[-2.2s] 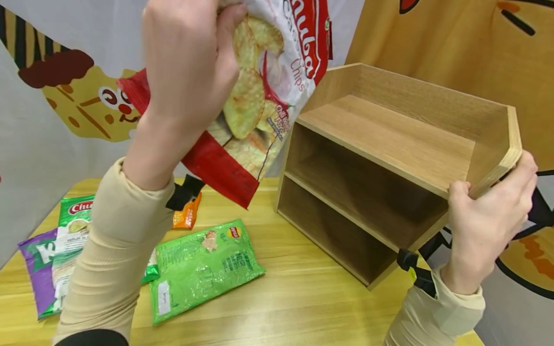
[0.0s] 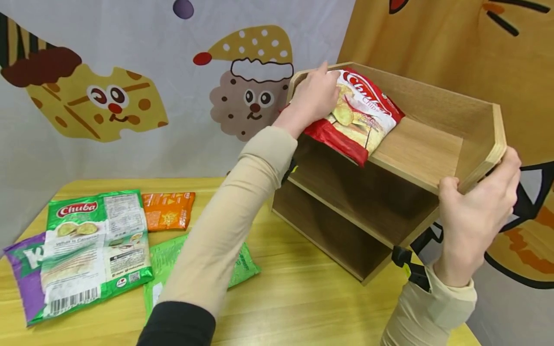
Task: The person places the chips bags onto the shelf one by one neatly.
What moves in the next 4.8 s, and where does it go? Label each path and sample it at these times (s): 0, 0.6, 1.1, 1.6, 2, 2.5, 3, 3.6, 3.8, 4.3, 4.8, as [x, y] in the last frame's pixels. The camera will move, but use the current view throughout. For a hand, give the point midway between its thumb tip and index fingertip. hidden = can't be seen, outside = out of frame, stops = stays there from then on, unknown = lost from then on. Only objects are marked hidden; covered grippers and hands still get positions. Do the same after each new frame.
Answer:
light green Lay's chips bag: [173, 266] [173, 266] [173, 266] [173, 266] [173, 266] [173, 266] [173, 266] [173, 266] [173, 266] [173, 266] [201, 262]
left hand: [343, 79] [359, 124] [352, 150] [353, 146] [358, 141] [353, 143] [325, 165] [286, 212] [273, 227] [242, 266] [231, 278]

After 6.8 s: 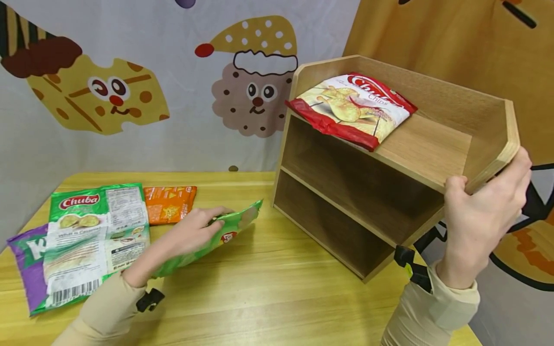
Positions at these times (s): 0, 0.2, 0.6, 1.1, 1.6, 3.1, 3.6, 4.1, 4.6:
light green Lay's chips bag: [205, 240] [208, 237] [214, 229] [214, 243] [216, 245] [226, 253] [227, 253] [226, 252] [227, 249]
left hand: [231, 218] [228, 210] [214, 194] [201, 200] [204, 206] [242, 254] [218, 239] [212, 234] [212, 225]

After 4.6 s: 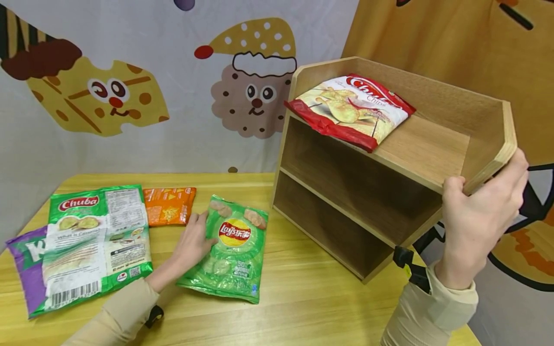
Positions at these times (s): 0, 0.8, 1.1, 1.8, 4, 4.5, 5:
light green Lay's chips bag: [227, 250] [224, 239] [223, 232] [223, 206] hidden [429, 93] [390, 116]
left hand: [212, 226] [210, 212] [211, 208] [218, 185] unknown

